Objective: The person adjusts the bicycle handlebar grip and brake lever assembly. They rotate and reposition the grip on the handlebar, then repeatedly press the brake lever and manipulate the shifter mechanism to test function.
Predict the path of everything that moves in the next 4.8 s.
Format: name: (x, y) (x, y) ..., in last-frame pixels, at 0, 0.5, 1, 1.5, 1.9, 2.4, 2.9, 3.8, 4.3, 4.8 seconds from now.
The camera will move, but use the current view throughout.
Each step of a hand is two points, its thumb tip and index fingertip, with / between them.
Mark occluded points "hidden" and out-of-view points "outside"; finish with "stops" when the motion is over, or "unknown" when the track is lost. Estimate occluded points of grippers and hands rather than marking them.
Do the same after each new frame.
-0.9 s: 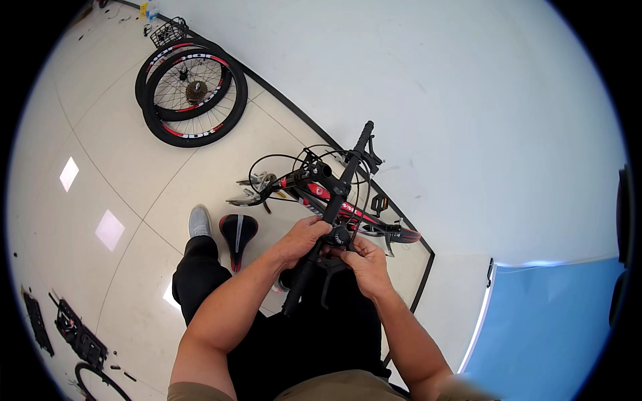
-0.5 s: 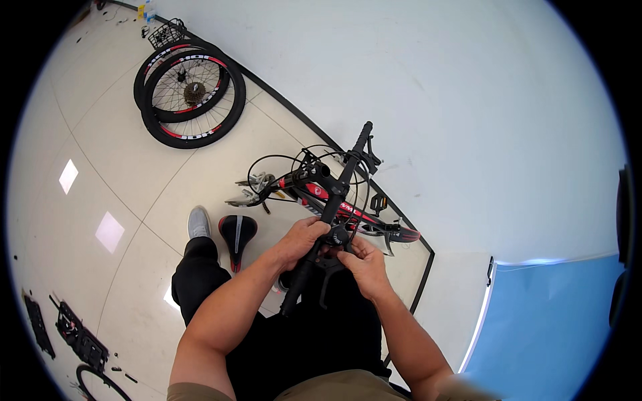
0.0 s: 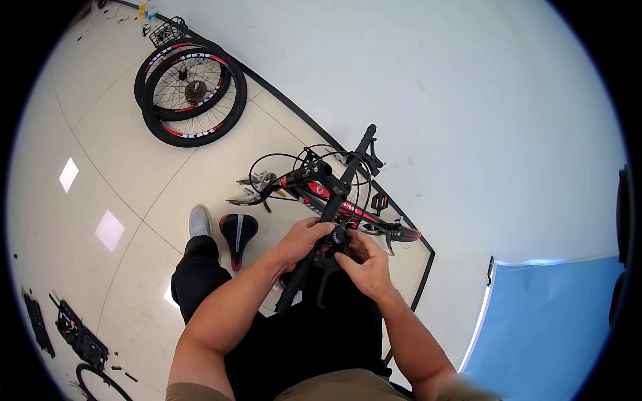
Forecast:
black and red bicycle frame with handlebar: (337, 197) (336, 198) (336, 198) (336, 198) (337, 198) (337, 199) (337, 198) (337, 195) (326, 188) (327, 190)
left hand: (332, 224)/(335, 230) (330, 225)/(331, 231) (329, 221)/(333, 231) (310, 221)/(325, 234) (314, 222)/(325, 235) (316, 224)/(325, 236) (318, 223)/(328, 236) (316, 246)/(297, 225) (302, 231)/(287, 223) (300, 229)/(290, 223)
right hand: (338, 256)/(351, 227) (339, 256)/(344, 231) (336, 257)/(346, 229) (371, 238)/(374, 220) (421, 279)/(422, 277) (408, 283)/(408, 277) (407, 283)/(407, 278) (378, 252)/(373, 240) (369, 252)/(363, 239) (370, 253)/(366, 241)

